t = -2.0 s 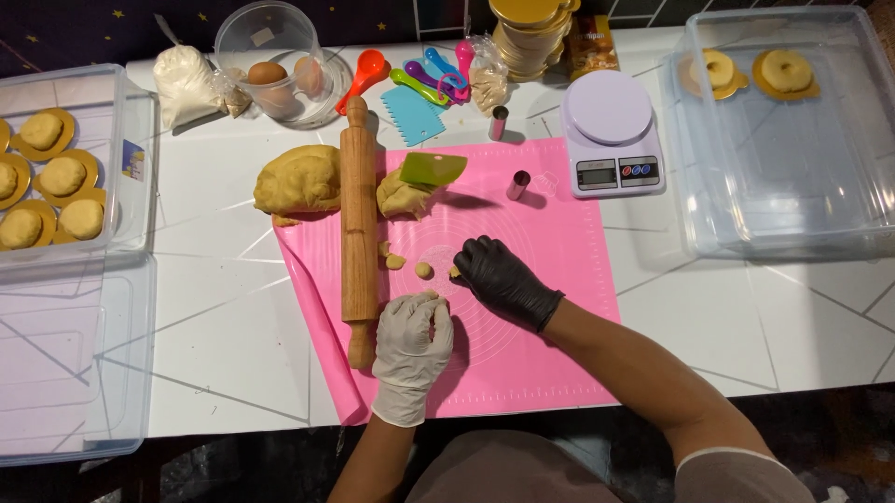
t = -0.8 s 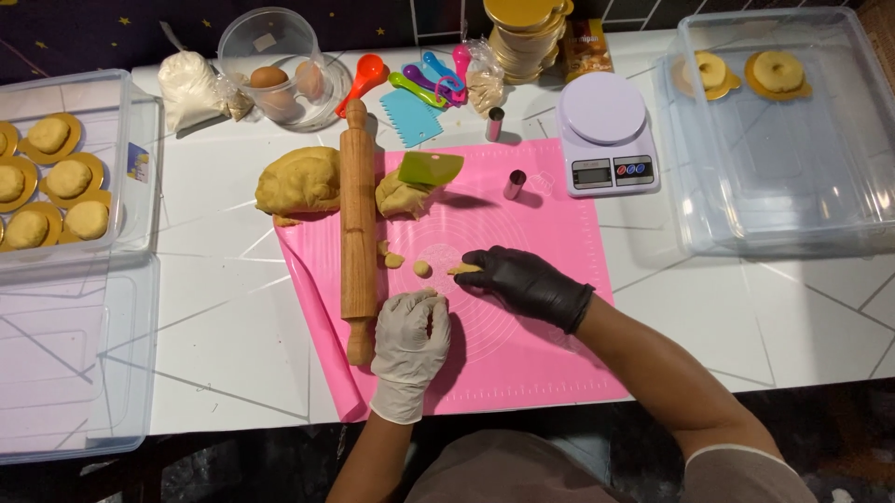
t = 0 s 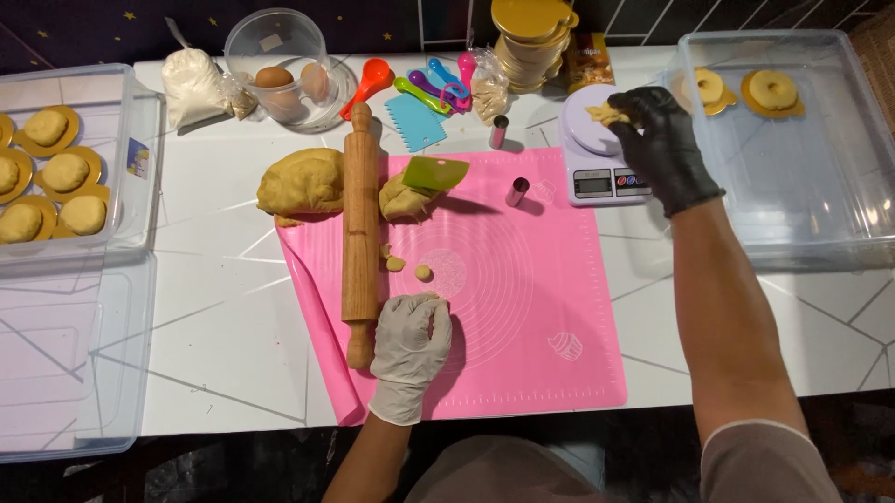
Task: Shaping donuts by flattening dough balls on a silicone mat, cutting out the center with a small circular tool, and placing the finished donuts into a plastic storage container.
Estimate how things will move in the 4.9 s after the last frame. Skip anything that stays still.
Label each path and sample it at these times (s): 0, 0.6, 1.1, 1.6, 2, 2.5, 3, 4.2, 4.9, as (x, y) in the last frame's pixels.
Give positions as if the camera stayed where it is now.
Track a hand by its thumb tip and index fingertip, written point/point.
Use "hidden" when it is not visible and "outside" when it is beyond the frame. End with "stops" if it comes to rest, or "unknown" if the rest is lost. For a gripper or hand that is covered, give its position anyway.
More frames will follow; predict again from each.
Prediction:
palm-sized piece of yellow dough: (607, 115) (612, 115) (607, 116) (576, 246) (576, 246) (574, 244) (616, 121) (622, 127) (622, 127)
right hand: (610, 124)/(609, 102) (626, 117)/(630, 89) (612, 121)/(610, 103) (606, 215)/(626, 181) (612, 210)/(622, 187) (570, 255)/(571, 222) (615, 128)/(623, 104) (563, 254)/(565, 252) (574, 238)/(575, 238)

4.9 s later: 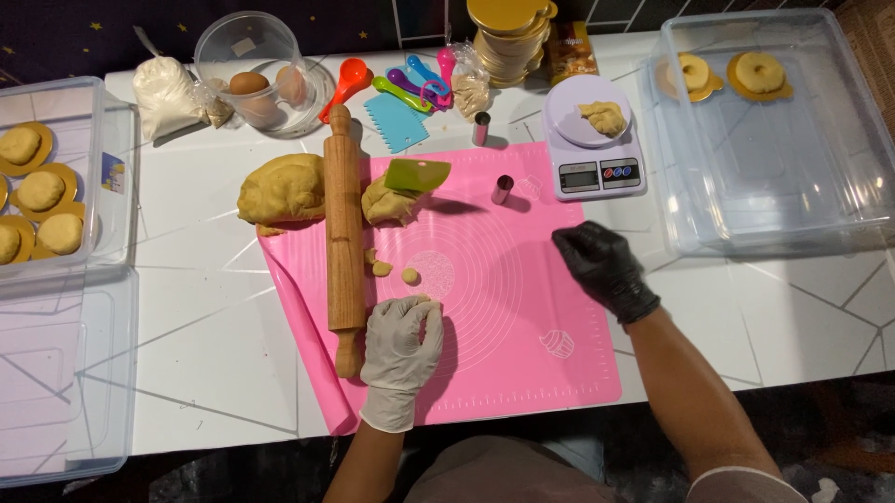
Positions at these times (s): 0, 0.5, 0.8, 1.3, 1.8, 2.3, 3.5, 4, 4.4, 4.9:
palm-sized piece of yellow dough: (603, 117) (597, 126) (551, 242) (602, 215) (605, 215) (523, 266) (491, 291) (498, 284) (523, 265) (596, 100)
tiny scrap of yellow dough: hidden hidden hidden hidden hidden hidden hidden (455, 289) (433, 280) (432, 275)
left hand: (437, 309)/(439, 309) (435, 307)/(438, 310) (436, 306)/(438, 309) (437, 309)/(438, 308) (435, 308)/(437, 310) (455, 306)/(449, 291) (465, 297)/(464, 293) (445, 295)/(442, 287) (425, 287)/(423, 282) (421, 275)/(426, 275)
right hand: (560, 232)/(560, 232) (586, 141)/(592, 114) (546, 246)/(549, 222) (581, 226)/(593, 205) (591, 221)/(603, 201) (516, 278)/(516, 252) (491, 298)/(484, 285) (500, 288)/(494, 277) (523, 270)/(521, 251) (594, 103)/(605, 80)

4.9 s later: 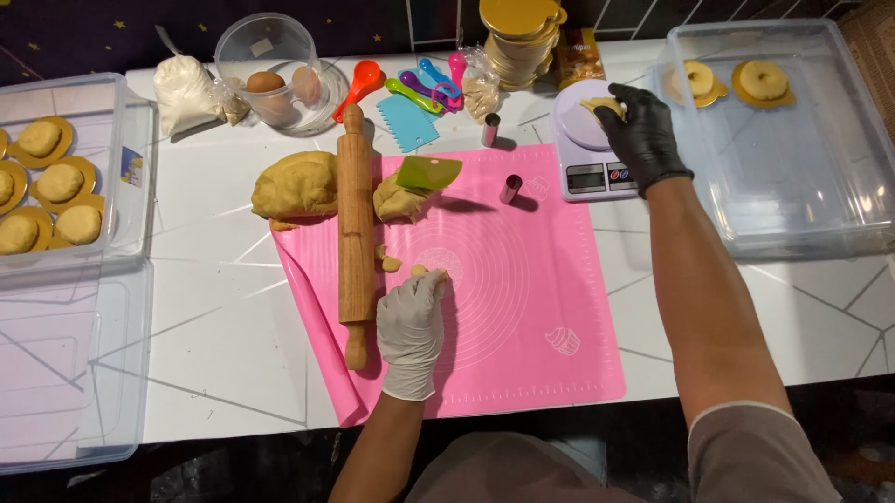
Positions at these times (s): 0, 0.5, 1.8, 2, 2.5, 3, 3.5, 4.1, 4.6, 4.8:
palm-sized piece of yellow dough: (604, 106) (604, 113) (567, 218) (549, 246) (550, 248) (551, 249) (608, 219) (609, 219) (566, 250) (576, 233)
left hand: (431, 274)/(437, 274) (436, 284)/(444, 270) (448, 292)/(450, 278) (448, 291)/(450, 283) (445, 295)/(448, 294) stops
right hand: (602, 109)/(612, 88) (568, 248)/(567, 243) (561, 226)/(559, 203) (552, 254)/(547, 231) (544, 260)/(540, 229) (548, 259)/(546, 228) (599, 236)/(613, 180) (597, 242)/(604, 188) (559, 259)/(563, 228) (567, 237)/(570, 213)

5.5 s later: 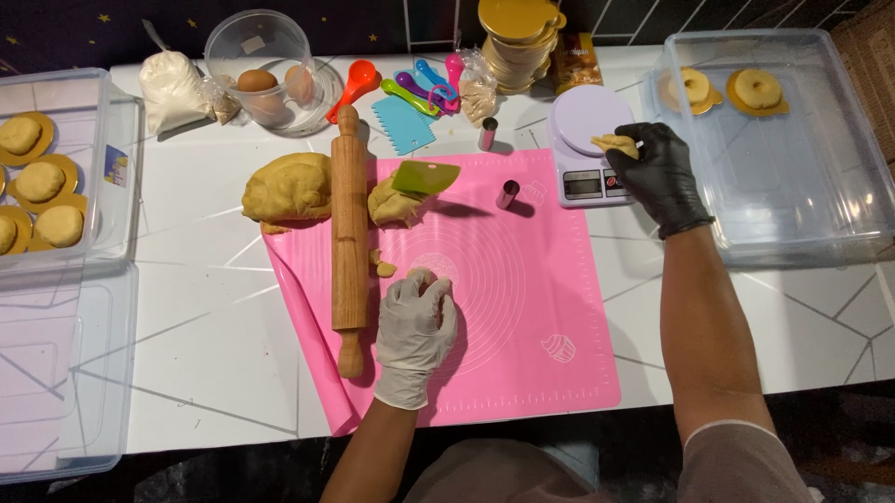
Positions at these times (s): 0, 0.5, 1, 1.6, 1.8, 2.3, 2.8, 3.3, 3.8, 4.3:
palm-sized piece of yellow dough: (617, 144) (608, 217) (608, 215) (608, 187) (621, 164) (628, 157) (624, 151) (608, 109) (608, 119) (608, 119)
right hand: (613, 153)/(620, 135) (603, 224)/(606, 206) (602, 225)/(602, 208) (607, 194)/(609, 173) (618, 171)/(623, 150) (629, 161)/(633, 142) (623, 154)/(628, 134) (609, 112)/(615, 91) (550, 246)/(550, 242) (542, 255)/(543, 252)

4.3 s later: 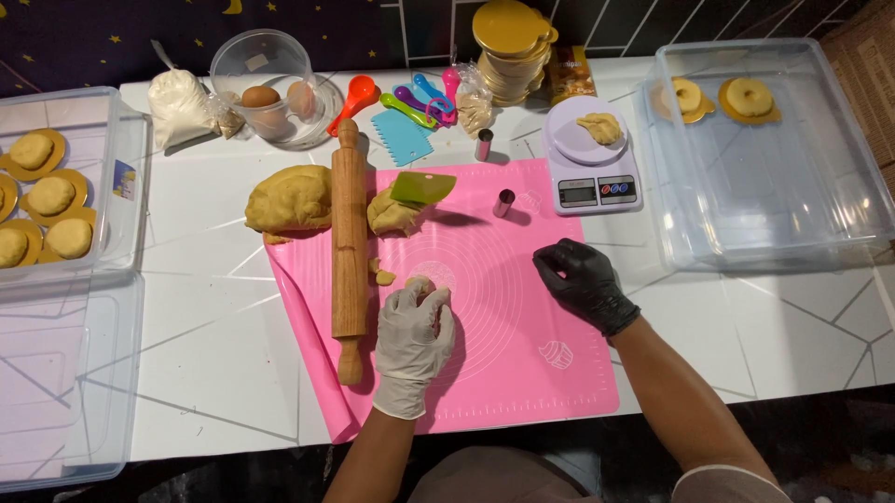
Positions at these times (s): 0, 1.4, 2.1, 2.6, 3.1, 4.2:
palm-sized piece of yellow dough: (600, 127) (534, 260) (506, 308) (500, 301) stops
left hand: (442, 307)/(447, 295) (467, 308)/(462, 281) (500, 291)/(496, 306) (491, 277)/(491, 306) (495, 284)/(501, 303) (496, 291)/(489, 310)
right hand: (538, 261)/(539, 258) (534, 269)/(524, 236) (506, 313)/(496, 294) (501, 326)/(508, 295) (506, 312)/(503, 298) (511, 306)/(504, 304)

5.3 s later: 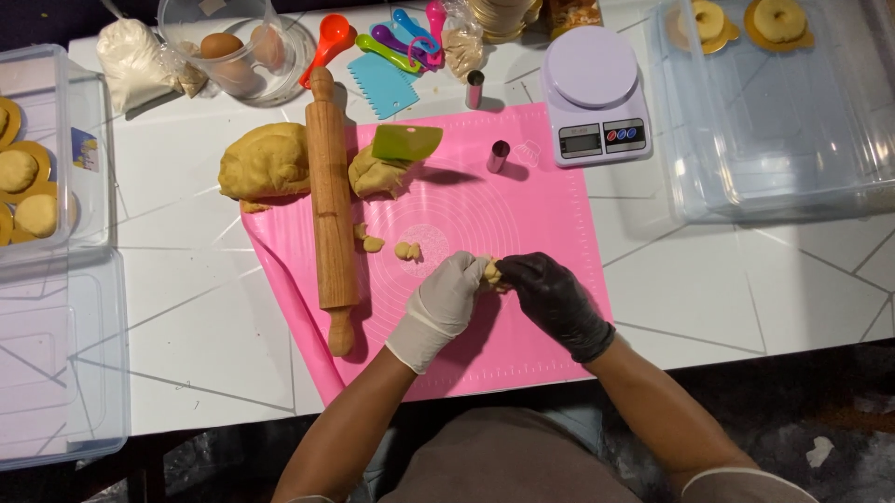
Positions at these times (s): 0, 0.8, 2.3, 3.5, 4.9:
palm-sized piece of yellow dough: (494, 274) (498, 298) (502, 300) (506, 304) (498, 302)
left hand: (505, 301)/(498, 291) (513, 272)/(508, 300) (500, 320)/(498, 273) (514, 316)/(507, 281) (493, 306)/(484, 285)
right hand: (507, 277)/(501, 269) (513, 295)/(501, 291) (515, 308)/(506, 294) (526, 308)/(513, 303) (504, 306)/(500, 293)

